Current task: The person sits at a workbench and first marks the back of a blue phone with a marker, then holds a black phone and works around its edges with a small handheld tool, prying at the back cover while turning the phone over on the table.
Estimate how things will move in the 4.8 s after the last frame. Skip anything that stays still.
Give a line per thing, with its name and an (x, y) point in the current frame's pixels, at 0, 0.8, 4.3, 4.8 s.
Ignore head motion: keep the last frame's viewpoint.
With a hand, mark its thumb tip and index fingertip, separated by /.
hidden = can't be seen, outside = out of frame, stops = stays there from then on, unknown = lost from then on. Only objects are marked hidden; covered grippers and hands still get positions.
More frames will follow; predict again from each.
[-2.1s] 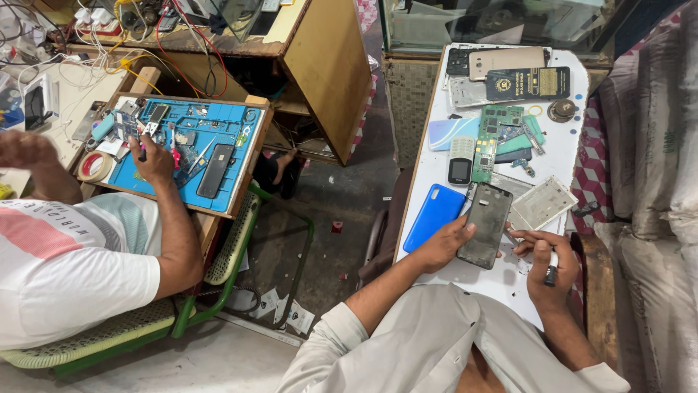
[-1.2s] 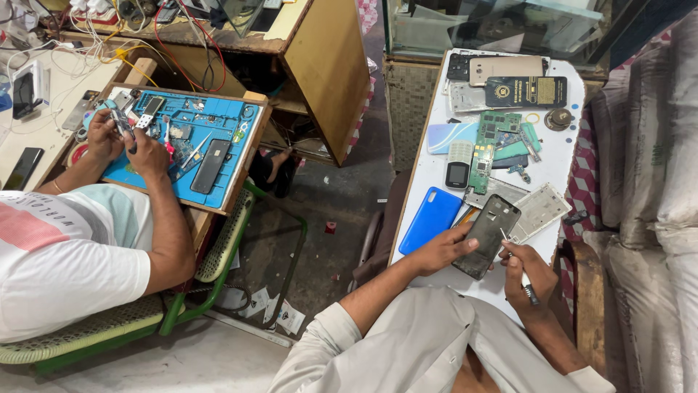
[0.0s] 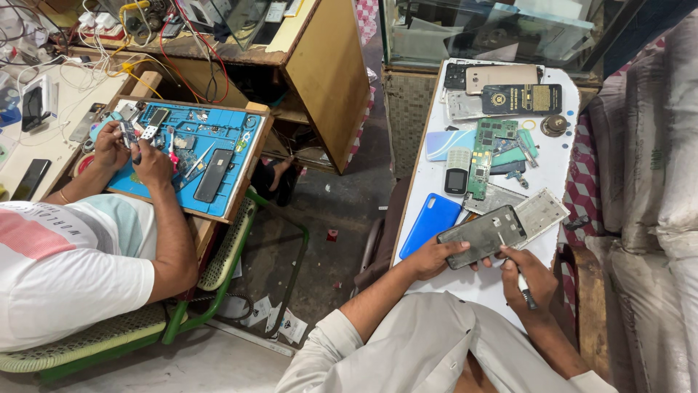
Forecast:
small black and white screwdriver: (519, 277) (536, 277) hidden (562, 307)
left hand: (469, 244)/(487, 239) (461, 236)/(477, 227) (468, 246)/(492, 235) (468, 247)/(492, 239)
right hand: (511, 259)/(507, 246) (514, 273)/(513, 245) unknown

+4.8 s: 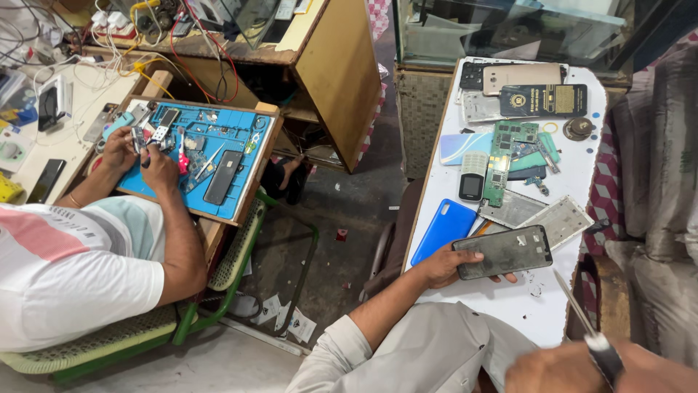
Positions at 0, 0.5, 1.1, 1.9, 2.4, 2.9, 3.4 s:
small black and white screwdriver: (592, 336) (604, 369) (586, 368) (504, 367) (410, 364) hidden hidden

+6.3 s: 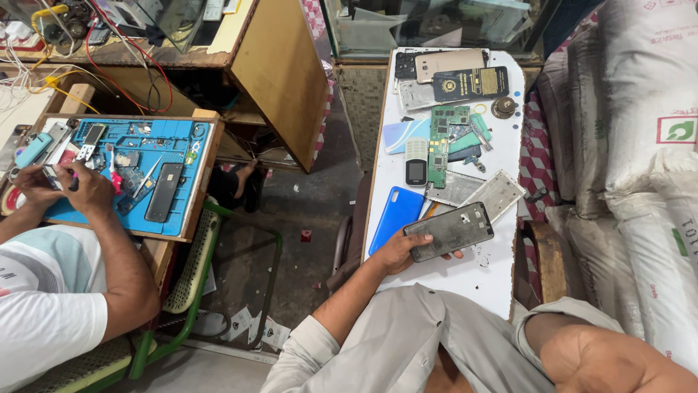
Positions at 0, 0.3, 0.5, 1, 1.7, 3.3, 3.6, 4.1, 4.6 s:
black smartphone body: (448, 231) (448, 232) (447, 231) (447, 231) (448, 231) (448, 233) (449, 231) (451, 232) (456, 217)
small black and white screwdriver: hidden hidden hidden (603, 361) hidden hidden (475, 284) (501, 274) (490, 263)

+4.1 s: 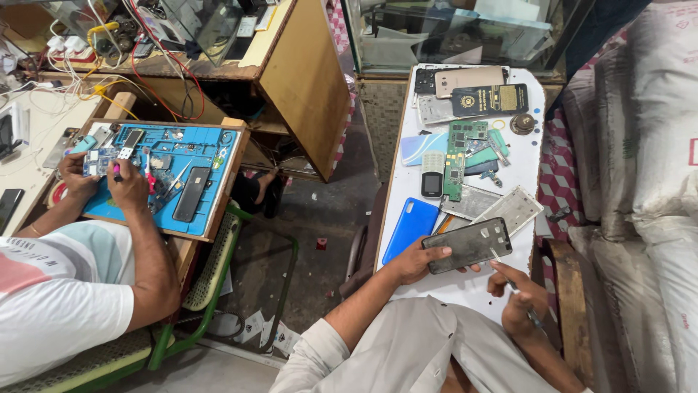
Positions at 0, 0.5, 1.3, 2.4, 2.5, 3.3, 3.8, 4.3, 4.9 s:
black smartphone body: (467, 246) (472, 231) (470, 227) (472, 215) (471, 213) stops
small black and white screwdriver: (517, 291) (506, 280) (492, 266) (487, 267) (499, 260) (500, 263) (490, 264) (497, 262) (483, 265)
left hand: (450, 251)/(470, 245) (453, 238)/(468, 233) (454, 228)/(463, 227) (452, 221)/(459, 209) stops
right hand: (525, 293)/(496, 263) (493, 268)/(501, 251) (479, 251)/(481, 241) (477, 252)/(482, 245) (483, 248)/(488, 242) (488, 246)/(487, 242) (481, 248)/(482, 242) (485, 245)/(485, 239) (476, 249)/(477, 242)

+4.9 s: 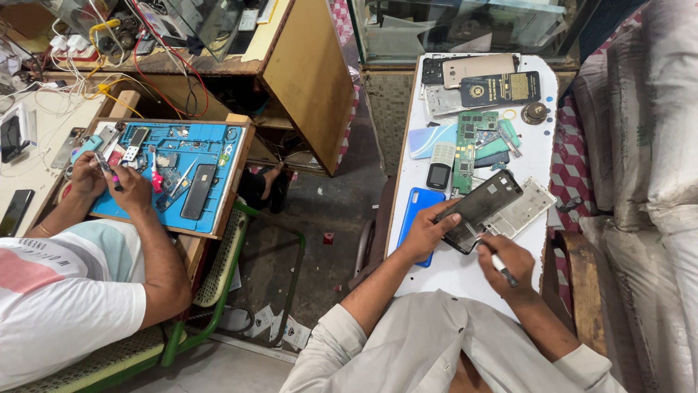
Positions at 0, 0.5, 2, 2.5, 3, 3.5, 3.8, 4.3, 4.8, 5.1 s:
small black and white screwdriver: (494, 259) (506, 252) (507, 255) (506, 253) (499, 257) (512, 251) (510, 252) (509, 255) (497, 258) (494, 262)
right hand: (486, 242)/(488, 235) (494, 238)/(494, 231) (493, 238)/(491, 236) (493, 238)/(492, 235) (490, 240)/(490, 237) (498, 236)/(496, 235) (498, 237)/(494, 237) (500, 237)/(495, 242) (492, 241)/(492, 244) (492, 243)/(490, 244)

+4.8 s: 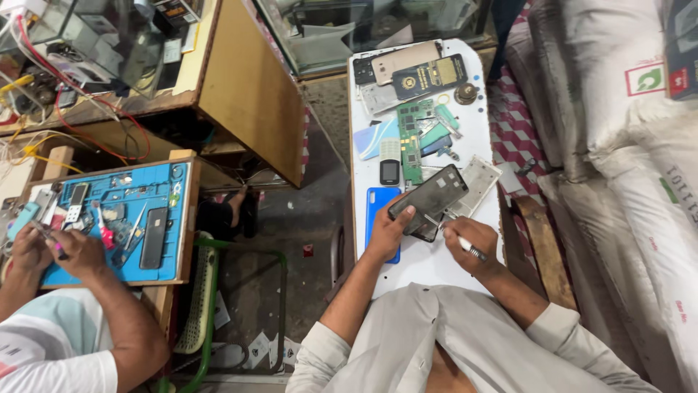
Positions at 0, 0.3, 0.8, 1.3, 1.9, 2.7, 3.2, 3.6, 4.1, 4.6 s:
small black and white screwdriver: (459, 239) (457, 243) (472, 232) (462, 239) (460, 242) (470, 238) (467, 239) (463, 242) (468, 238) (454, 246)
left hand: (413, 208)/(417, 194) (414, 207)/(419, 193) (414, 204)/(421, 189) (414, 204)/(422, 189) (415, 206)/(420, 202) (398, 207)/(411, 201) stops
right hand: (451, 224)/(452, 227) (451, 226)/(450, 227) (456, 219)/(456, 223) (453, 220)/(453, 225) (448, 225)/(449, 226) (454, 227)/(455, 228) (453, 230)/(454, 225) (452, 230)/(452, 227) (452, 230)/(453, 229) (436, 240)/(439, 231)

